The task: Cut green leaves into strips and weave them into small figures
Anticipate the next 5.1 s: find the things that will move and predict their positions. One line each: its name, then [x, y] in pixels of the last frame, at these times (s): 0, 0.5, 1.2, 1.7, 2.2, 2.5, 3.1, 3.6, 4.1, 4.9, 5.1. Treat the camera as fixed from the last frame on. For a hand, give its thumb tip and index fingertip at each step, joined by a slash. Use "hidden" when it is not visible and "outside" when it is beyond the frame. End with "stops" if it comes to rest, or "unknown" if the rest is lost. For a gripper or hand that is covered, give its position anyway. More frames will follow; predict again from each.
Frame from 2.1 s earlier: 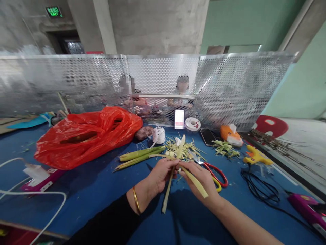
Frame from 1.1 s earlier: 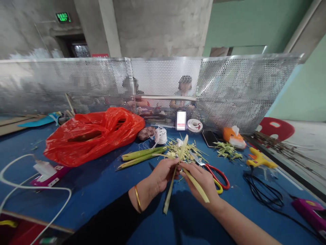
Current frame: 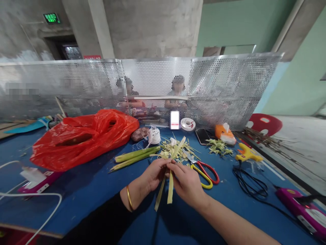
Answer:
pale green woven leaf strips: [170, 163] [171, 162] [168, 160] [166, 153] [170, 159] [172, 163] [170, 158] [171, 162] [169, 159] [166, 155] [166, 156]
left hand: [174, 159]/[175, 162] [175, 160]/[175, 162] [176, 157]/[173, 162] [166, 151]/[169, 157] [171, 160]/[172, 161] [174, 165]/[175, 167] [173, 158]/[174, 162] [174, 162]/[177, 165] [171, 157]/[173, 158] [163, 147]/[170, 157] [163, 147]/[170, 156]
right hand: [172, 172]/[166, 167] [173, 172]/[166, 167] [174, 175]/[165, 168] [175, 155]/[172, 161] [172, 167]/[175, 178] [174, 160]/[174, 169] [175, 157]/[171, 160] [166, 171]/[165, 179] [166, 175]/[165, 181] [176, 160]/[176, 165] [179, 157]/[179, 162]

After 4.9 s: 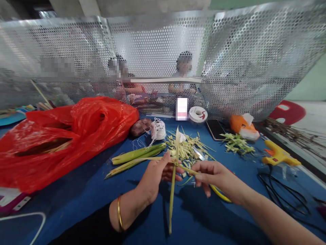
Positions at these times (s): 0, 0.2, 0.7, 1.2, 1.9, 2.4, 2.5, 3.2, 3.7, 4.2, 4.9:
pale green woven leaf strips: [177, 163] [177, 163] [190, 164] [185, 149] [188, 160] [172, 147] [172, 145] [177, 148] [178, 145] [172, 141] [183, 154]
left hand: [174, 152]/[182, 163] [173, 152]/[182, 163] [187, 182]/[196, 176] [189, 151]/[192, 146] [201, 170]/[201, 179] [178, 141]/[181, 146] [178, 141]/[181, 144] [185, 144]/[187, 149] [181, 138]/[185, 143] [172, 136]/[178, 138] [193, 150]/[194, 160]
right hand: [194, 173]/[191, 176] [195, 166]/[194, 170] [196, 167]/[192, 164] [196, 150]/[189, 153] [186, 148]/[186, 151] [179, 169]/[172, 166] [179, 169]/[171, 165] [183, 160]/[176, 160] [189, 144]/[189, 147] [182, 153]/[178, 148] [185, 146]/[191, 152]

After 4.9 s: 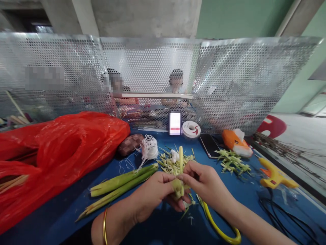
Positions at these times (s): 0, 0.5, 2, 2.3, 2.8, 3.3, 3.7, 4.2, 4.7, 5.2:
pale green woven leaf strips: [178, 185] [173, 179] [179, 176] [182, 179] [181, 173] [178, 172] [179, 174] [179, 173] [180, 177] [179, 177]
left hand: [189, 183]/[192, 195] [179, 174]/[180, 183] [180, 178]/[182, 171] [181, 181]/[188, 181] [181, 178]/[189, 178] [176, 173]/[184, 173] [178, 173]/[185, 179] [180, 173]/[185, 178] [182, 178]/[189, 180] [179, 176]/[187, 181]
right hand: [180, 174]/[187, 182] [198, 191]/[182, 185] [189, 162]/[182, 168] [194, 155]/[187, 156] [192, 158]/[180, 163] [190, 166]/[188, 171] [188, 169]/[191, 177] [188, 169]/[192, 177] [188, 171]/[191, 179] [188, 172]/[191, 180]

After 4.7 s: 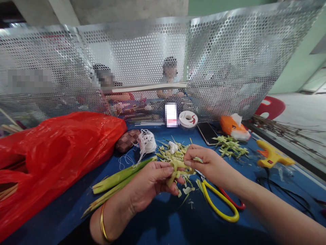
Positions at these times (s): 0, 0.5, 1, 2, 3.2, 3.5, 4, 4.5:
pale green woven leaf strips: [176, 167] [175, 168] [173, 168] [176, 166] [173, 163] [170, 162] [174, 166] [174, 162]
left hand: [177, 168]/[185, 169] [174, 167]/[183, 171] [173, 164]/[182, 171] [182, 172]/[186, 179] [177, 163]/[182, 167] [171, 158]/[178, 163] [179, 168]/[183, 173] [175, 159]/[178, 166]
right hand: [184, 160]/[187, 168] [183, 162]/[187, 169] [181, 164]/[183, 168] [179, 165]/[184, 168] [179, 163]/[180, 165] [180, 162]/[181, 161] [179, 162]/[181, 167] [179, 163]/[180, 162]

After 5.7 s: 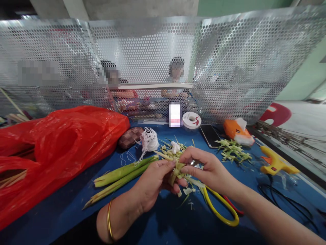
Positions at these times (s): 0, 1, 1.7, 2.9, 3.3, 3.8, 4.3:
pale green woven leaf strips: [178, 170] [181, 169] [171, 148] [173, 158] [180, 162] [183, 176] [184, 182]
left hand: [178, 160]/[183, 172] [183, 171]/[184, 176] [177, 159]/[181, 156] [178, 159]/[177, 153] [184, 167]/[184, 162] [191, 179]/[189, 184] [195, 185]/[191, 194]
right hand: [181, 166]/[182, 168] [191, 162]/[187, 171] [178, 173]/[175, 173] [169, 193]/[173, 206] [187, 163]/[188, 166] [184, 157]/[188, 164] [186, 156]/[199, 173]

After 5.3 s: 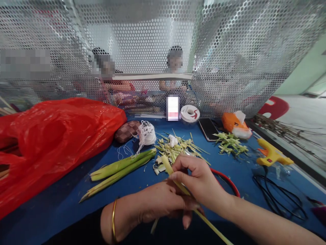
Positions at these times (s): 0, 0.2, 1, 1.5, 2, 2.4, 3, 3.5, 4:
pale green woven leaf strips: [182, 189] [181, 185] [172, 161] [173, 163] [171, 157] [171, 156] [175, 161] stops
left hand: [199, 206]/[204, 217] [198, 201]/[196, 209] [178, 162]/[177, 163] [176, 163]/[172, 168] [176, 154]/[179, 162] [172, 149]/[175, 159] [174, 153]/[171, 162] [176, 154]/[169, 164] [173, 151]/[167, 161]
right hand: [171, 173]/[176, 180] [171, 170]/[174, 176] [185, 164]/[194, 174] [190, 165]/[199, 175] [187, 152]/[188, 165] [181, 153]/[184, 158] [181, 150]/[180, 156] [184, 151]/[184, 157] [185, 153]/[187, 162]

